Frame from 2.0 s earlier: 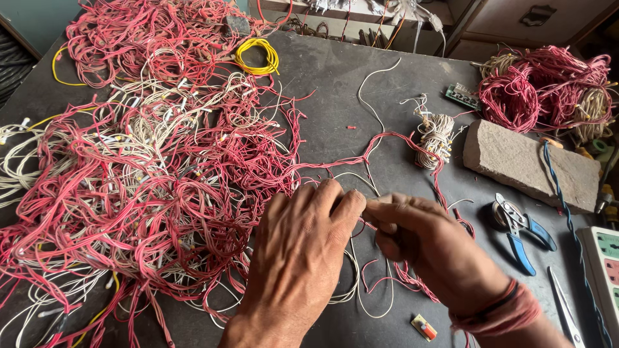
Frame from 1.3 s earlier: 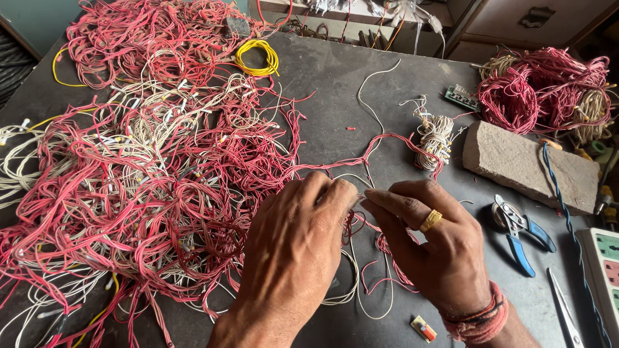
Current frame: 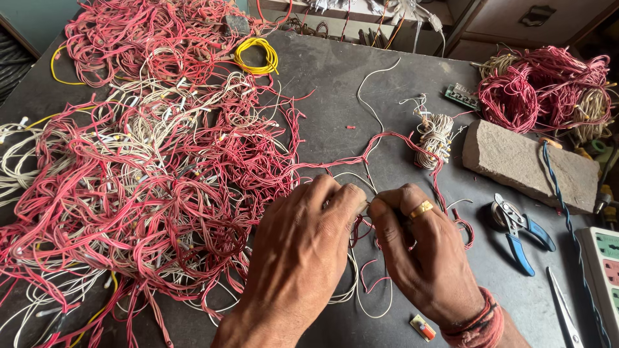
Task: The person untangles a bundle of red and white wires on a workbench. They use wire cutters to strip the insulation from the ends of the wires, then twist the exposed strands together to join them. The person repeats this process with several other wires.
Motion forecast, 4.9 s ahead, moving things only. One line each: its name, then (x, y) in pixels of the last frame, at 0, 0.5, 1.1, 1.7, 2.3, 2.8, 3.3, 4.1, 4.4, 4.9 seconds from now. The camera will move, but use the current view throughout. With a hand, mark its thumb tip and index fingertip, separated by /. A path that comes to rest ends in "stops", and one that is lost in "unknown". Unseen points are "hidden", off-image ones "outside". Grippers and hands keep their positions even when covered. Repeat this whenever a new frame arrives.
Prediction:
twisted red wire: (366, 224) (378, 233) (369, 228) (366, 223) (360, 194) (354, 210) (364, 204) (365, 216) (389, 231) (389, 231)
left hand: (347, 210)/(348, 204) (357, 205)/(353, 197) (354, 208)/(349, 204) (359, 203)/(355, 199) (349, 182)/(356, 202) (348, 198)/(353, 214) (353, 206)/(353, 217) (349, 213)/(341, 219) stops
right hand: (377, 215)/(377, 207) (398, 189)/(379, 219) (385, 205)/(381, 217) (379, 210)/(379, 202) (379, 209)/(370, 187) (372, 216)/(366, 198) (366, 217)/(365, 183) (364, 231)/(363, 187) (458, 186)/(473, 164) (503, 238)/(522, 215)

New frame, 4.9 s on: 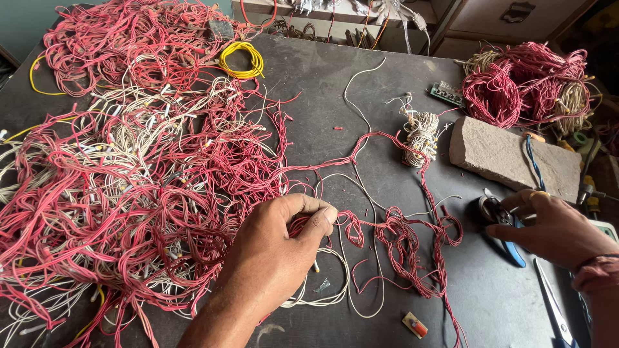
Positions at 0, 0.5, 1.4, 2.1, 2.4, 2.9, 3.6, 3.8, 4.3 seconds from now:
twisted red wire: (379, 230) (379, 228) (355, 187) (346, 191) (346, 194) (326, 223) (348, 200) (362, 181) (364, 187)
black electrical tape roll: (483, 210) (484, 207) (343, 209) (339, 214) (332, 212) (354, 208) (331, 169) (326, 174) (335, 188)
blue-handled wire cutters: (506, 232) (526, 199) (529, 216) stops
left hand: (338, 210)/(330, 216) (334, 209)/(329, 213) (330, 197)/(327, 187) (325, 191)/(321, 188) (312, 191)/(309, 191) (321, 210)/(321, 200) (330, 200)/(333, 210) (328, 199)/(332, 217) (332, 192)/(324, 174)
right hand: (493, 232)/(511, 208) (477, 221)/(491, 213) (342, 216)/(330, 213) (345, 227)/(335, 224) (355, 211)/(340, 219) (390, 179)/(358, 203) (348, 228)/(336, 229) (347, 222)/(341, 190) (343, 221)/(338, 194)

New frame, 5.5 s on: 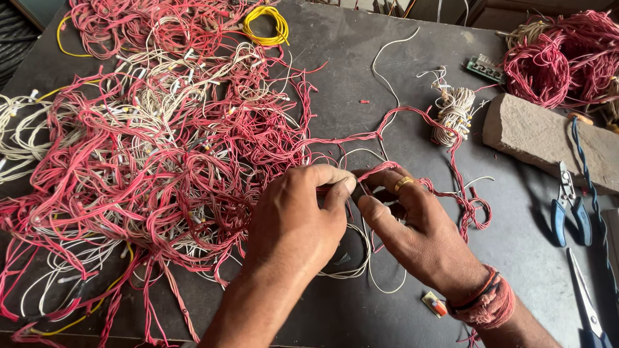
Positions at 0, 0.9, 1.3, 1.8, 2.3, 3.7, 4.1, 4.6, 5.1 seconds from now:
twisted red wire: (377, 171) (374, 177) (378, 175) (402, 180) (400, 158) (386, 167) (388, 172) (392, 179) (395, 198)
black electrical tape roll: (362, 196) (358, 201) (361, 204) (367, 232) hidden (365, 214) (368, 211) (372, 207) (442, 197)
left hand: (348, 181)/(346, 180) (347, 187)/(337, 188) (351, 186)/(342, 187) (355, 184)/(342, 188) (405, 188)/(391, 181) (354, 189)/(347, 188) (355, 182)/(347, 187) (356, 189)/(350, 193) (344, 177)/(334, 187)
right hand: (362, 203)/(353, 183) (371, 204)/(356, 192) (372, 208)/(357, 196) (361, 194)/(355, 216) (393, 173)/(379, 187) (366, 189)/(360, 201) (363, 204)/(357, 206) (375, 224)/(372, 214) (485, 159)/(481, 168)

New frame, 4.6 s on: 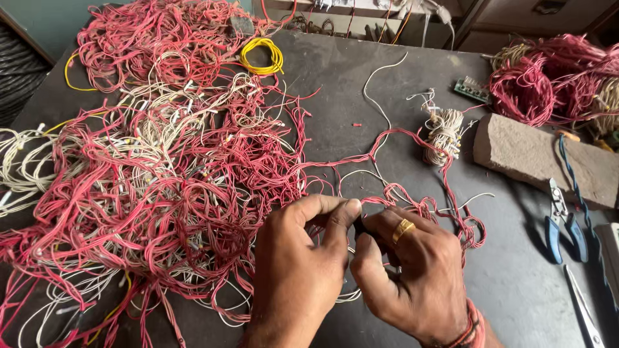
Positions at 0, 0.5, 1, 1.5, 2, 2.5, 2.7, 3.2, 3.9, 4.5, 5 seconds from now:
twisted red wire: (385, 200) (389, 218) (389, 216) (345, 216) (377, 221) (389, 232) (364, 196) (352, 182) (387, 194) (366, 199) (341, 170)
black electrical tape roll: (366, 230) (433, 218) (501, 205) stops
left hand: (350, 211)/(345, 214) (338, 199)/(330, 208) (357, 221)/(349, 228) (371, 226)/(354, 204) (347, 216)/(351, 226) (358, 213)/(352, 214) (336, 185)/(330, 186) (242, 151)/(217, 126) (340, 191)/(346, 229) (230, 136)/(257, 172) (166, 141)/(207, 157)
right hand: (370, 246)/(367, 236) (476, 177)/(474, 186) (426, 208)/(413, 177) (376, 230)/(364, 203) (371, 228)/(363, 203) (373, 220)/(368, 200) (364, 229)/(372, 216) (400, 214)/(389, 195) (423, 179)/(424, 214) (442, 185)/(441, 197) (451, 200)/(447, 196)

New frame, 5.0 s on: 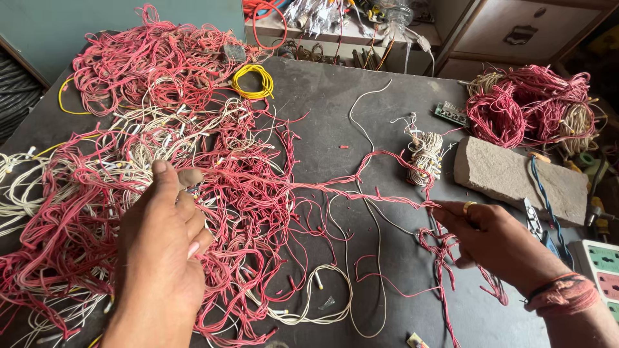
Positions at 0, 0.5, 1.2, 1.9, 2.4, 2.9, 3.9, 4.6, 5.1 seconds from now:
twisted red wire: (329, 190) (342, 218) (326, 213) (348, 201) (333, 244) (302, 259) (346, 192) (349, 218) (347, 215)
left hand: (158, 165)/(198, 180) (261, 181)/(294, 197) (243, 193)/(242, 210) (278, 183)/(262, 204) (213, 155)/(207, 187) (176, 139)/(186, 175) (296, 183)/(246, 144) (308, 233)/(301, 219) (299, 230)/(302, 224)
right hand: (436, 218)/(432, 214) (443, 227)/(446, 206) (369, 236)/(365, 238) (428, 201)/(411, 247) (384, 241)/(380, 230) (365, 285)/(362, 253) (449, 193)/(425, 210) (436, 189)/(396, 194) (426, 197)/(402, 204)

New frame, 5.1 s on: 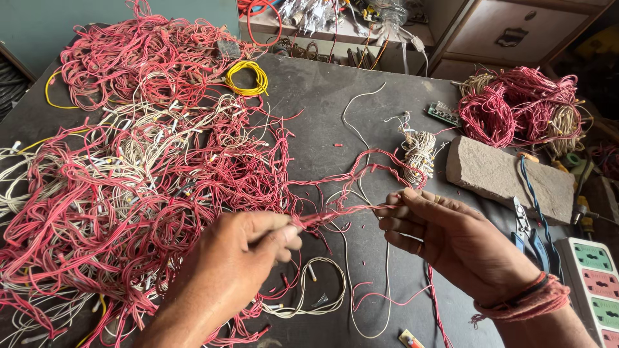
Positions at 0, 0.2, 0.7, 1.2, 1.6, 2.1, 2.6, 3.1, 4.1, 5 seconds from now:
twisted red wire: (340, 213) (346, 213) (349, 218) (347, 215) (361, 221) (359, 231) (319, 203) (327, 198) (351, 253) (300, 182)
left hand: (293, 228)/(296, 222) (302, 235)/(306, 237) (300, 243)/(313, 250) (301, 247)/(316, 251) (328, 253)/(348, 266) (344, 263)/(350, 283) (345, 235)/(325, 218) (233, 160)/(275, 162) (336, 240)/(353, 246) (103, 136)/(187, 95)
right hand: (419, 196)/(395, 202) (422, 196)/(403, 200) (421, 190)/(398, 200) (417, 196)/(395, 194) (410, 205)/(404, 197) (394, 197)/(394, 174) (347, 240)/(355, 244) (383, 207)/(395, 255) (375, 242)/(363, 278) (365, 240)/(382, 273)

